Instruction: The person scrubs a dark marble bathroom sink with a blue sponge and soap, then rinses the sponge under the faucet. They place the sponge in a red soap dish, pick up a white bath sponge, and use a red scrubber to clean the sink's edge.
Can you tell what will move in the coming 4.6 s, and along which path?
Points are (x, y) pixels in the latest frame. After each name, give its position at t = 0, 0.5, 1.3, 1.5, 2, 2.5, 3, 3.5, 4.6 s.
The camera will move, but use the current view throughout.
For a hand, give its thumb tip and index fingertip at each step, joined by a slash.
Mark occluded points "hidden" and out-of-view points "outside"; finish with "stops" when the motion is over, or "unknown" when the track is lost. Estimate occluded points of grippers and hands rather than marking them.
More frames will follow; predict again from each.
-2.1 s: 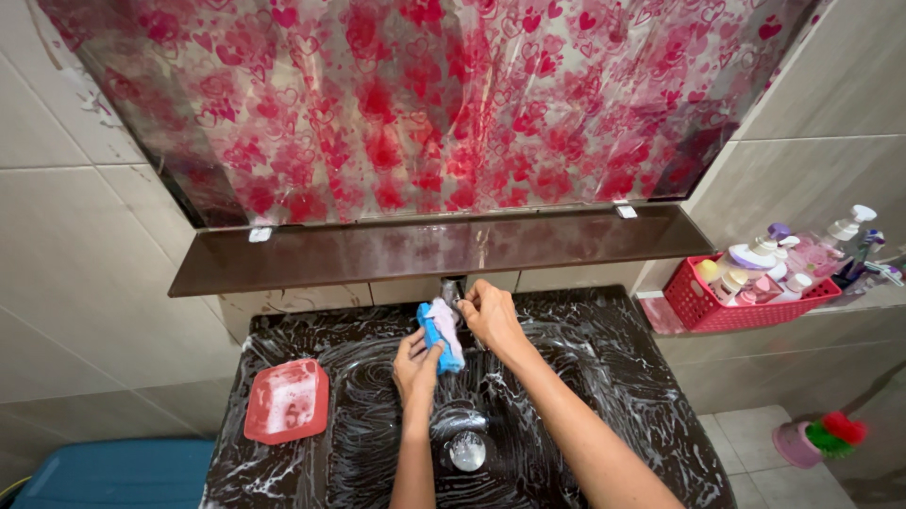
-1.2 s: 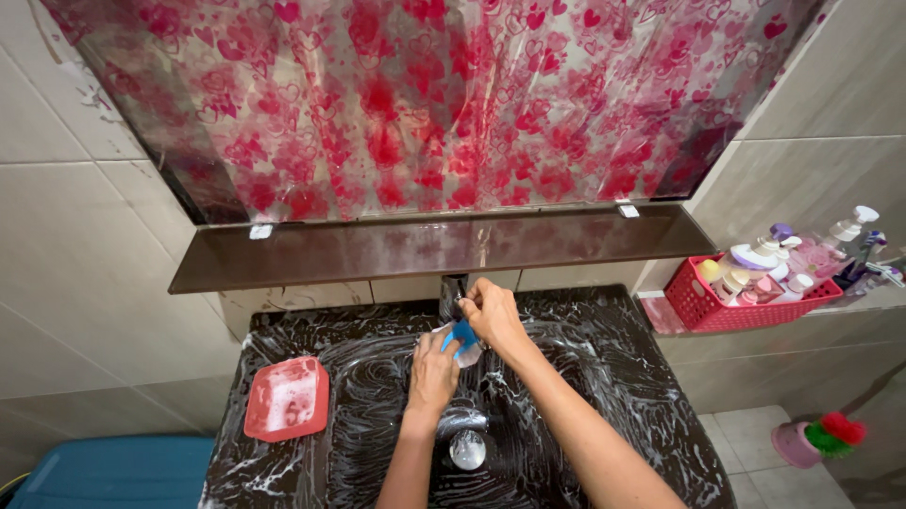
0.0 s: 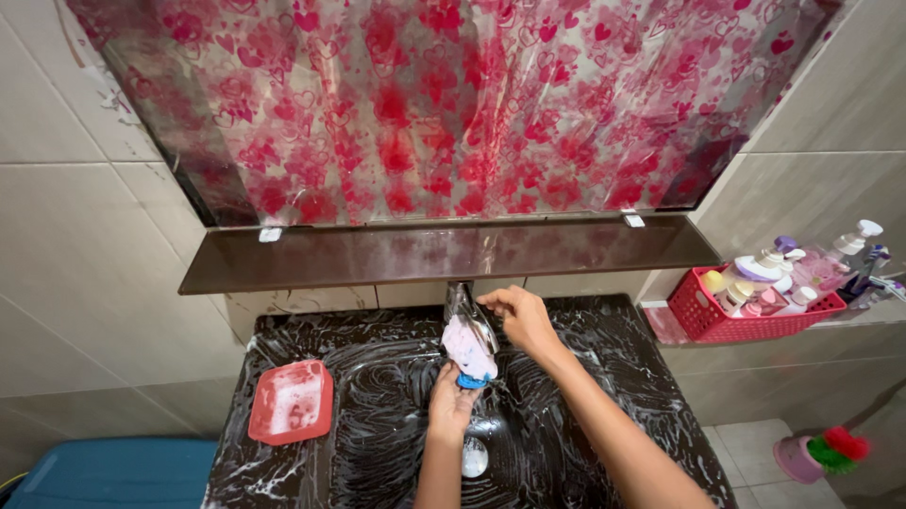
blue sponge with pale pink cloth: (470, 353) (471, 357) (468, 353) (463, 346) (469, 353) (455, 345) (458, 339) (479, 337) (476, 315)
left hand: (456, 363)/(459, 355) (457, 368)/(460, 356) (453, 360)/(455, 348) (449, 354)/(450, 340) (453, 362)/(456, 349) (450, 351)/(439, 337) (466, 350)/(448, 332) (486, 361)/(478, 332) (476, 333)/(459, 324)
right hand: (506, 309)/(483, 298) (516, 337)/(503, 323) (514, 339)/(501, 320) (520, 310)/(507, 307) (527, 311)/(507, 312) (529, 315)/(510, 316) (524, 317)/(507, 317) (532, 312)/(514, 312) (539, 312)/(523, 313)

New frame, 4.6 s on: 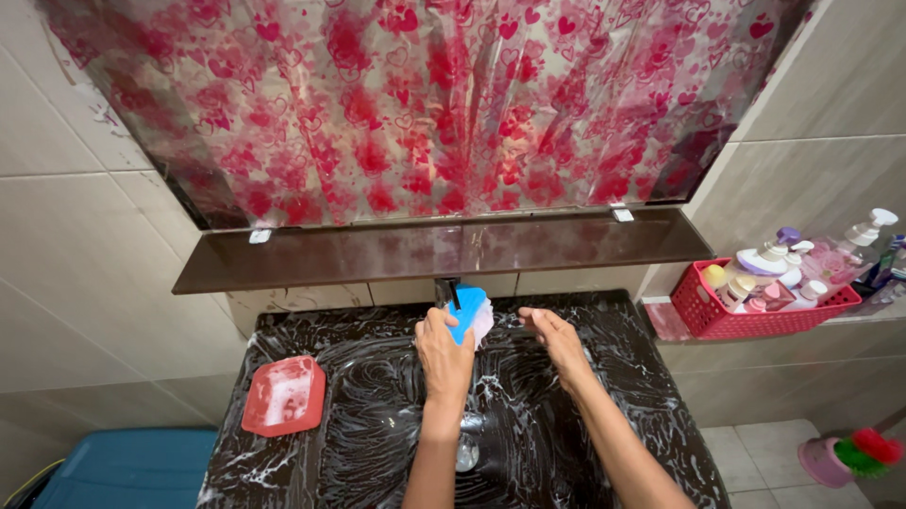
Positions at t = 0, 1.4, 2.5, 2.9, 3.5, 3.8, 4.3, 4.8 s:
blue sponge with pale pink cloth: (469, 314) (465, 315) (438, 421) (466, 405) (479, 340) (482, 327) (478, 325) (474, 306)
left hand: (469, 332)/(451, 322) (460, 336)/(445, 320) (433, 429)/(417, 409) (465, 437)/(458, 415) (476, 372)/(472, 358) (482, 349)/(471, 341) (485, 379)/(474, 362) (461, 390)/(445, 368)
right hand: (535, 312)/(521, 313) (533, 323)/(524, 319) (496, 395)/(489, 382) (475, 420)/(472, 415) (480, 365)/(483, 352) (486, 343)/(489, 328) (481, 348)/(488, 320) (484, 317)/(488, 289)

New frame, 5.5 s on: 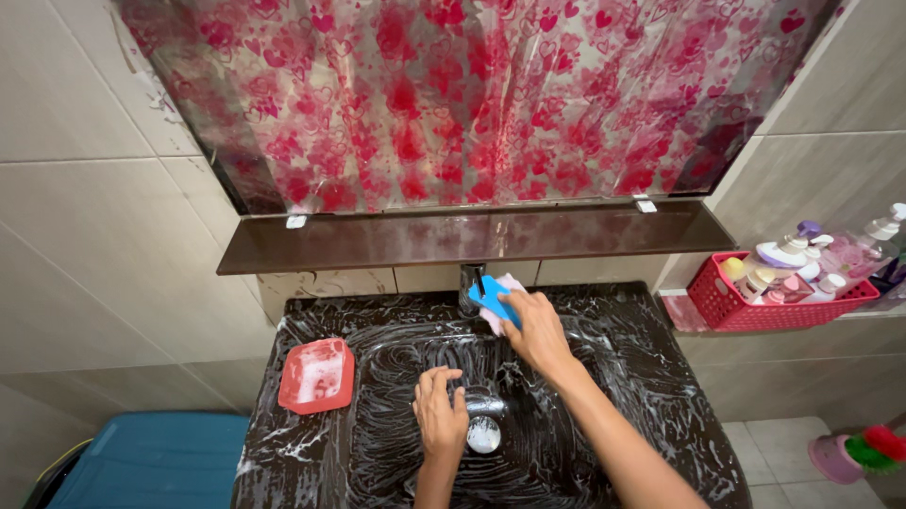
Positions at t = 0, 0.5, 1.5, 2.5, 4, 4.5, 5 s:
blue sponge with pale pink cloth: (494, 300) (502, 318) (501, 321) (513, 351) (316, 355) (293, 362) (283, 365)
left hand: (461, 391)/(456, 373) (461, 398)/(459, 381) (468, 397)/(464, 380) (461, 408)/(455, 392) (271, 408)/(253, 388) (263, 399)/(256, 387) (280, 390)/(276, 387)
right hand: (505, 323)/(504, 296) (509, 340)/(508, 313) (510, 347)/(507, 320) (524, 352)/(526, 336) (326, 338)/(332, 339) (295, 361)/(302, 342) (292, 342)/(298, 334)

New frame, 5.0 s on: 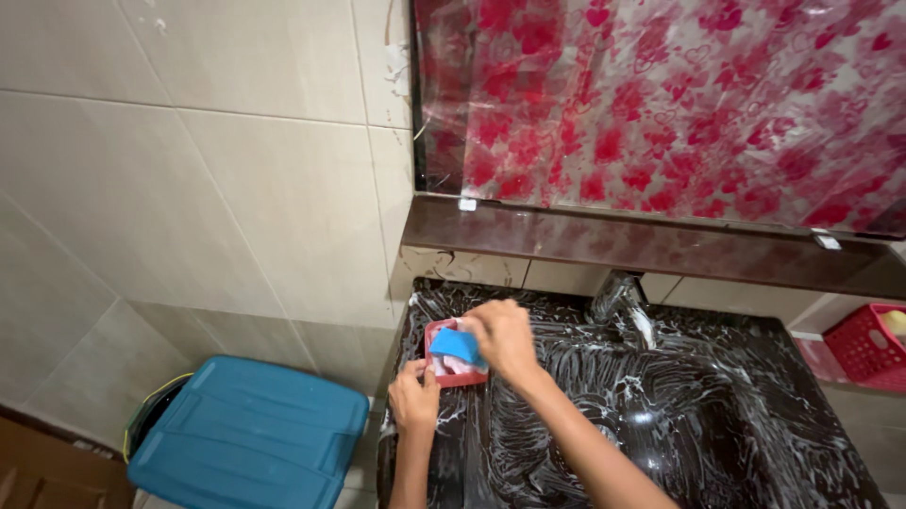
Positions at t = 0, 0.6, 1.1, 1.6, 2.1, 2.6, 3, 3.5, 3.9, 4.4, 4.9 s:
blue sponge with pale pink cloth: (456, 348) (485, 358) (633, 395) (836, 495) outside outside outside outside outside outside outside
red soap dish: (454, 355) (472, 359) (596, 386) (747, 458) outside outside outside outside outside outside outside
left hand: (429, 369)/(423, 364) (444, 372)/(442, 371) (561, 392)/(557, 385) (699, 452)/(694, 444) outside outside outside outside outside outside outside
right hand: (467, 326)/(470, 319) (551, 365)/(547, 357) (639, 424)/(638, 415) (769, 508)/(774, 494) outside outside outside outside outside outside outside

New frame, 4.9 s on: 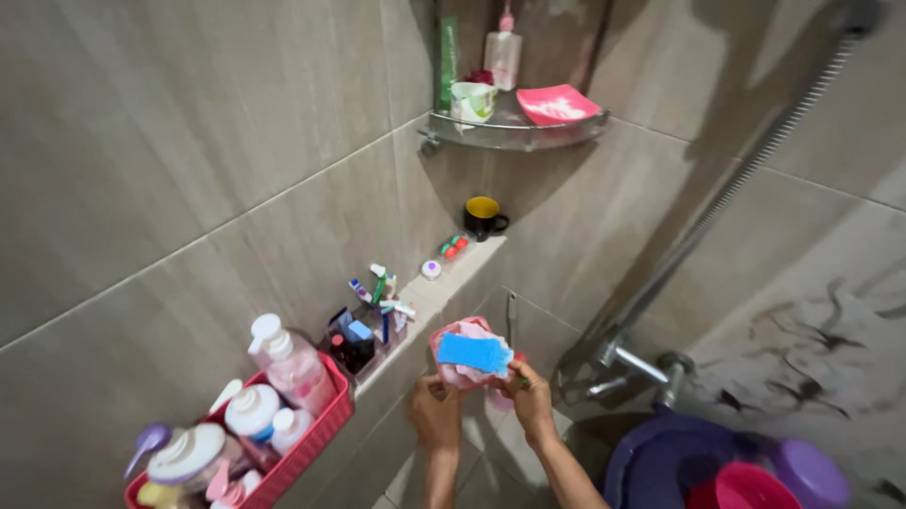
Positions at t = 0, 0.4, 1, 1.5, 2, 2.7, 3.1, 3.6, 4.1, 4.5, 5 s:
blue sponge with pale pink cloth: (473, 353) (458, 310) (430, 287) (429, 278) (429, 278) (429, 278) (429, 278) (429, 278) (429, 278) (429, 278) hidden
red soap dish: (466, 355) (451, 318) (426, 299) (430, 291) stops
left hand: (450, 382)/(441, 381) (443, 345)/(434, 345) (433, 340)/(422, 337) (445, 359)/(434, 347) (424, 420)/(420, 429) outside outside outside outside outside outside
right hand: (507, 379)/(502, 362) (486, 341)/(483, 330) (455, 325)/(455, 306) (458, 341)/(459, 323) (445, 416)/(438, 423) outside outside outside outside outside outside

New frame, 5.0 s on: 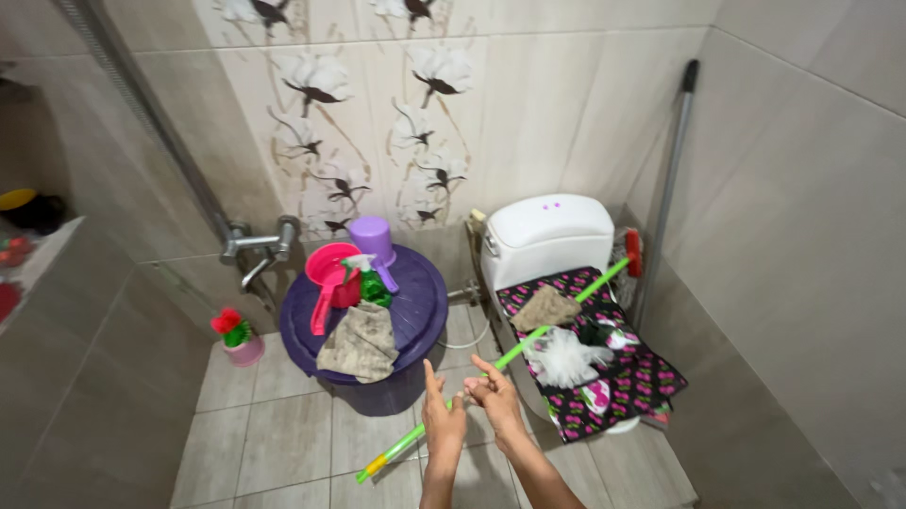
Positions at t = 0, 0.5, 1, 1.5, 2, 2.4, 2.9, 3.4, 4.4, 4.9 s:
white mesh bath sponge: (565, 358) (565, 358) (565, 358) (565, 358) (545, 358) (545, 354) (582, 317) (597, 336) (566, 366) hidden
left hand: (459, 396)/(422, 362) (479, 406)/(450, 365) (517, 400)/(493, 370) (536, 400)/(520, 373) (527, 417)/(513, 391) (532, 413)/(518, 387) (542, 411)/(526, 390) (548, 406)/(530, 385) (410, 417)/(390, 399) (334, 450)/(312, 432)
right hand: (471, 384)/(473, 359) (493, 395)/(496, 372) (529, 388)/(528, 370) (559, 386)/(558, 368) (560, 382)/(560, 370) (549, 393)/(544, 366) (599, 337)/(599, 322) (606, 359)/(608, 344) (430, 378)/(422, 365) (372, 364)/(369, 349)

